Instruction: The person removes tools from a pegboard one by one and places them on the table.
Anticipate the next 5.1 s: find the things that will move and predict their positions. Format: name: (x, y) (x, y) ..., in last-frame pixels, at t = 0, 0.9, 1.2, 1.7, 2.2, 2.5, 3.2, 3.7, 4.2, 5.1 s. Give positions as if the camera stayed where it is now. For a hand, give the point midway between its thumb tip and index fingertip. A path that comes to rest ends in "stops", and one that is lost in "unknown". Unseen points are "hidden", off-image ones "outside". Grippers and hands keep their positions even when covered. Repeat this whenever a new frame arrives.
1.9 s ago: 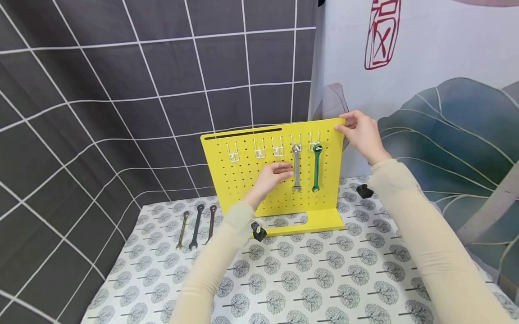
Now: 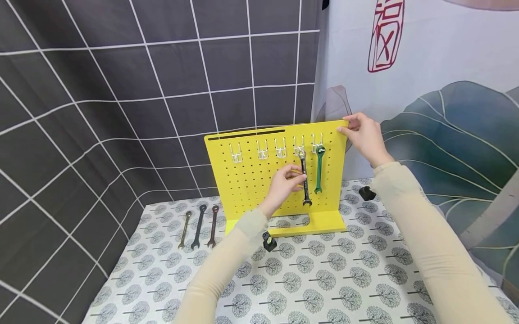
silver wrench: (305, 178) (307, 180) (308, 182) (294, 173) (266, 165) (245, 158) (191, 150) (164, 169) (162, 188) (173, 210)
left hand: (309, 174) (312, 175) (313, 176) (298, 170) (268, 160) (247, 152) (192, 144) (166, 160) (162, 179) (174, 203)

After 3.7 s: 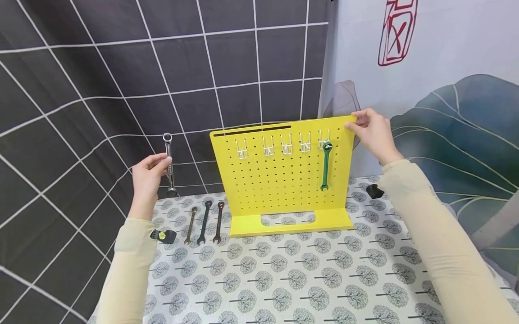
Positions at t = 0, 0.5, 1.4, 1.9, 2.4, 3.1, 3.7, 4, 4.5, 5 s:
silver wrench: (170, 166) (168, 184) (179, 206) (180, 214) (180, 219) (179, 222) stops
left hand: (172, 156) (168, 176) (180, 199) (181, 206) (180, 211) (179, 218) (179, 221) (178, 220) (189, 203) (209, 189)

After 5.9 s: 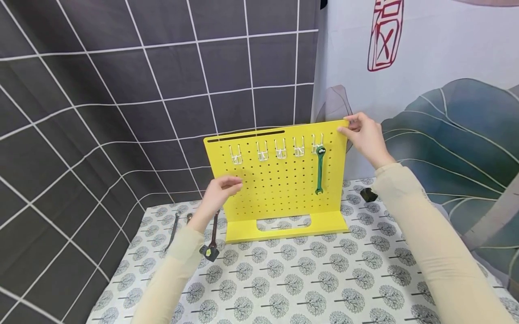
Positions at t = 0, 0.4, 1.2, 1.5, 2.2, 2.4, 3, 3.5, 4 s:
left hand: (244, 183) (260, 181) (278, 176) (285, 176) (299, 175) (302, 174) (311, 167) (318, 167) (323, 171)

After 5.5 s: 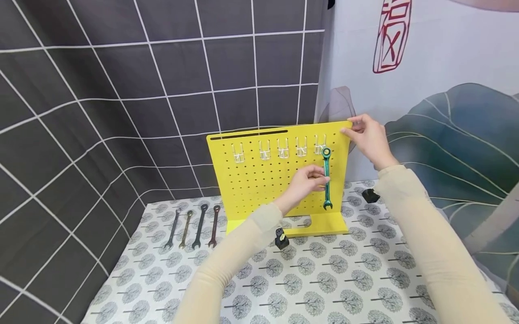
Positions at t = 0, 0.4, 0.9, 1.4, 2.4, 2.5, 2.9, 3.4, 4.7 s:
green wrench: (327, 178) (326, 174) (308, 168) (274, 162) (197, 164) (189, 169) (167, 185) (154, 210) (157, 237)
left hand: (333, 177) (332, 173) (313, 167) (278, 160) (201, 165) (193, 168) (169, 182) (154, 206) (158, 236)

